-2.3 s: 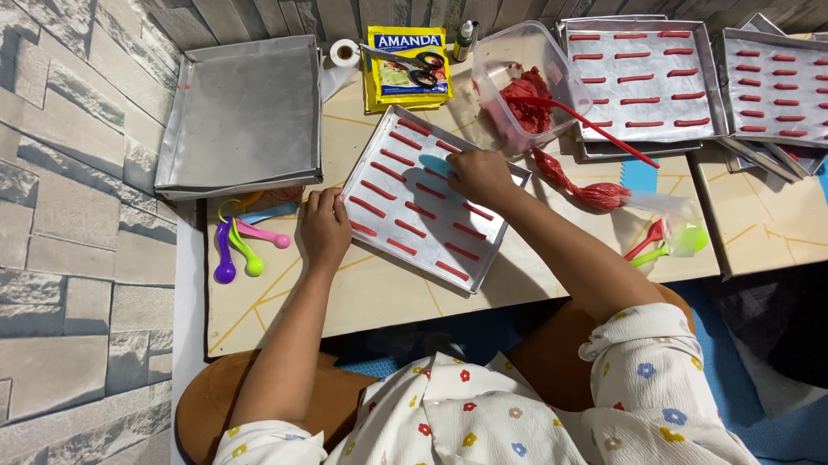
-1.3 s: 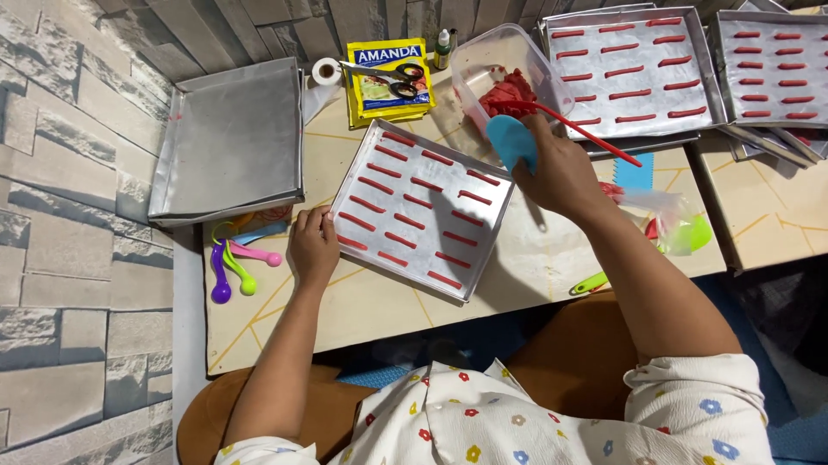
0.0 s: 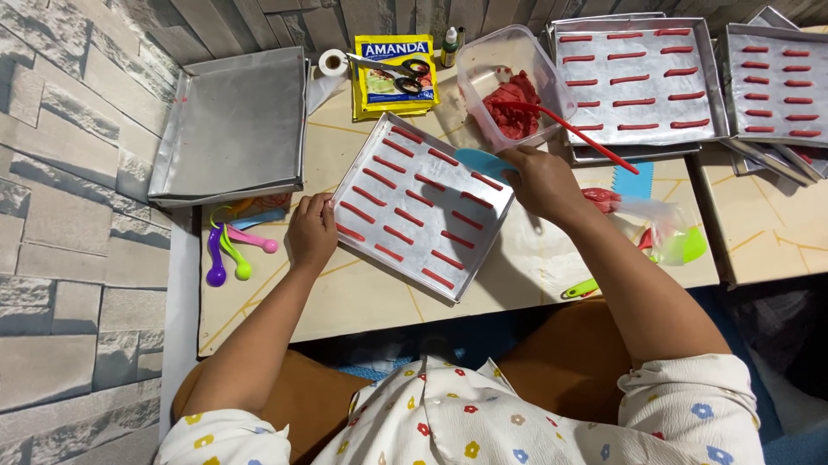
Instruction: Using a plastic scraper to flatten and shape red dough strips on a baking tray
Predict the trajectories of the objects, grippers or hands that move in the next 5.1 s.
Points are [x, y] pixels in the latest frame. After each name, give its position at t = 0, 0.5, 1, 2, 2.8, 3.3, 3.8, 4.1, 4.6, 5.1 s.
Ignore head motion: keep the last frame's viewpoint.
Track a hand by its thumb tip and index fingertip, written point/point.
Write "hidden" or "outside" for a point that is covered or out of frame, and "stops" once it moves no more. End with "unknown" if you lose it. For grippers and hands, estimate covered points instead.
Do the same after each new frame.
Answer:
blue plastic scraper: [483, 163] [467, 158] [455, 157] [448, 157] [453, 158] [444, 159] stops
metal baking tray with red dough strips: [419, 205] [430, 210] [428, 216] stops
left hand: [329, 202]/[332, 199] [346, 211]/[346, 204] stops
right hand: [505, 174]/[496, 158] [498, 169]/[491, 158] [479, 167]/[473, 157] [471, 166]/[465, 156] [478, 164]/[473, 156] [468, 165]/[464, 163] [465, 168]/[465, 170] stops

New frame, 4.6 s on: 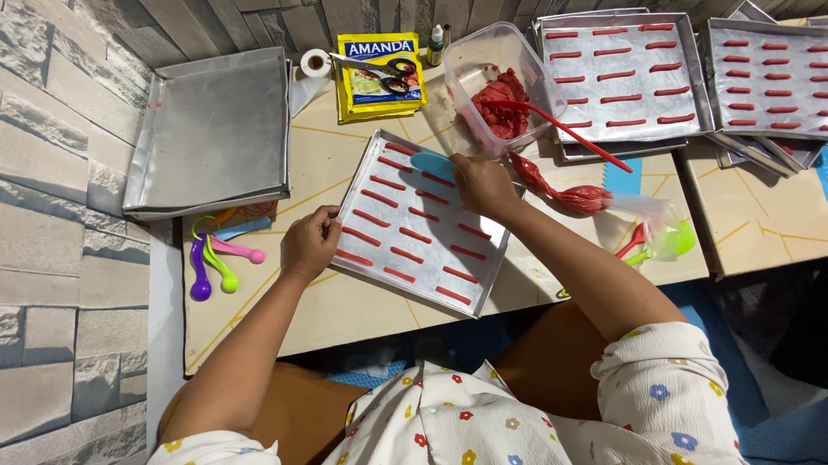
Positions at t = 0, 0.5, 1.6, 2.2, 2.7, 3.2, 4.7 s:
right hand: [457, 174]/[456, 172] [456, 172]/[456, 173] [451, 177]/[450, 176] [456, 168]/[452, 160] [447, 167]/[442, 158] [444, 170]/[439, 164] [441, 172]/[438, 164]

